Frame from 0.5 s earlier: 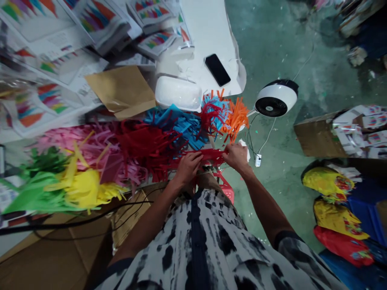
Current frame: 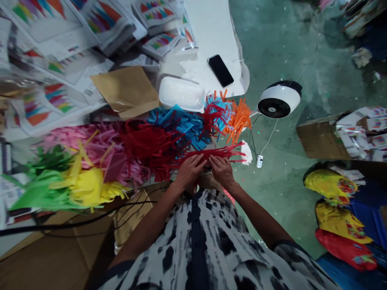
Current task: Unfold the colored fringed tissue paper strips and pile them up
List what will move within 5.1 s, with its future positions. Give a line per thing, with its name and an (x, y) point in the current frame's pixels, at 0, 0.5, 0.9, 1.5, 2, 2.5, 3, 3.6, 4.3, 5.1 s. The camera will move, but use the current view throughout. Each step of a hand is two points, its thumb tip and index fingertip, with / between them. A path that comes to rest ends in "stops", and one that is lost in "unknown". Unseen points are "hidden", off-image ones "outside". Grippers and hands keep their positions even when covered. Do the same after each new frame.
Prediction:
left hand: (199, 169)/(207, 162) (199, 167)/(203, 159) (198, 167)/(202, 159) (203, 161)/(204, 155) (196, 160)/(197, 160) (194, 154)/(191, 156) (199, 159)/(202, 151) (202, 164)/(205, 156) (201, 158)/(200, 156) (197, 156)/(197, 156)
right hand: (212, 166)/(206, 159) (212, 162)/(207, 157) (212, 160)/(207, 157) (208, 159)/(205, 157) (210, 156)/(211, 157) (208, 151)/(212, 151) (207, 150)/(212, 150) (212, 159)/(208, 154) (205, 154)/(205, 154) (212, 152)/(212, 153)

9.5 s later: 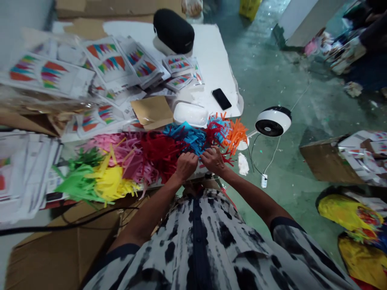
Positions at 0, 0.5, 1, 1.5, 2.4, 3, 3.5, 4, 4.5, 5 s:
red fringed tissue paper strip: (200, 157) (195, 159) (189, 165) (179, 154) (185, 123) (173, 123) (176, 123) (184, 113) stops
left hand: (196, 159)/(196, 162) (192, 161)/(192, 164) (189, 166)/(191, 166) (176, 146)/(176, 142) (190, 123)/(189, 128) (176, 117)/(171, 119) (179, 116)/(177, 119) (185, 116)/(184, 117) stops
right hand: (202, 157)/(202, 160) (198, 154)/(197, 157) (191, 157)/(190, 158) (184, 156)/(178, 156) (187, 119)/(187, 124) (194, 119)/(195, 120) (194, 116)/(195, 118) (189, 109)/(187, 110) (192, 109)/(191, 111) (189, 110)/(187, 109)

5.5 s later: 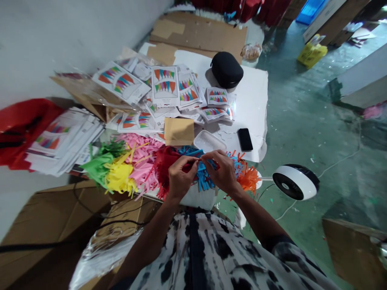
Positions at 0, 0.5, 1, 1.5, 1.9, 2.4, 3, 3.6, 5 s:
red fringed tissue paper strip: (200, 159) (200, 160) (202, 161) (206, 164) (206, 179) (246, 151) (226, 164) (219, 166) (219, 166)
left hand: (198, 162)/(199, 162) (199, 162)/(199, 162) (201, 164)/(199, 163) (205, 170)/(204, 167) (206, 183)/(205, 189) (189, 188)/(190, 189) (174, 193)/(176, 196) (132, 179)/(135, 181) (141, 172)/(136, 172)
right hand: (203, 160)/(201, 160) (203, 162)/(201, 157) (207, 160)/(207, 157) (205, 166)/(205, 167) (207, 180)/(206, 180) (250, 167)/(247, 157) (215, 176)/(213, 166) (147, 174)/(149, 176) (240, 221)/(247, 217)

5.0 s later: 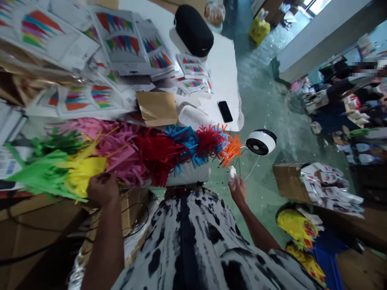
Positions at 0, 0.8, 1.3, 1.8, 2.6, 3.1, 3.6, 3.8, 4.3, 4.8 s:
pink fringed tissue paper strip: (121, 160) (121, 160) (121, 160) (121, 160) (115, 163) (118, 164) (116, 165) (114, 166) (115, 167) (108, 168)
left hand: (120, 165)/(113, 167) (114, 172)/(114, 174) (114, 175)/(117, 173) (108, 176)/(116, 174) (113, 175)/(116, 173) (117, 177)/(118, 174) (116, 175)/(120, 172) (116, 176)/(120, 173) (115, 177)/(121, 175) (111, 180)/(113, 180)
right hand: (233, 181)/(236, 177) (234, 172)/(233, 172) (150, 169)/(152, 169) (120, 167)/(127, 168) (121, 160)/(112, 162) (115, 171)/(118, 172) (116, 168)/(115, 172) (113, 170)/(115, 171) (109, 169)/(116, 169) (108, 164)/(115, 164)

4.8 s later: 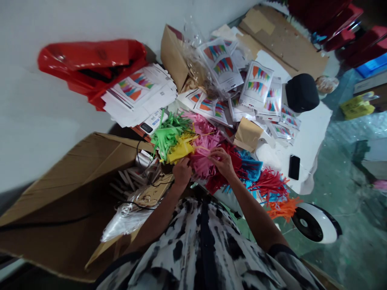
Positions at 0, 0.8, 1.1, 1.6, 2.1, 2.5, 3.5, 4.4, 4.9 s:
pink fringed tissue paper strip: (203, 156) (203, 161) (202, 162) (202, 161) (207, 152) (233, 140) (261, 193) (248, 209) (232, 206)
left hand: (191, 163)/(192, 163) (200, 162)/(198, 159) (199, 161)/(195, 159) (194, 162)/(191, 158) (199, 161)/(198, 160) (199, 160)/(197, 159) (263, 194)/(269, 193) (252, 202)/(252, 197) (218, 190)/(221, 188)
right hand: (208, 156)/(208, 157) (204, 158)/(203, 160) (204, 157)/(203, 159) (208, 156)/(205, 157) (220, 150)/(218, 145) (267, 140)/(274, 133) (281, 206)/(285, 191) (271, 225)/(268, 222) (258, 217)/(252, 216)

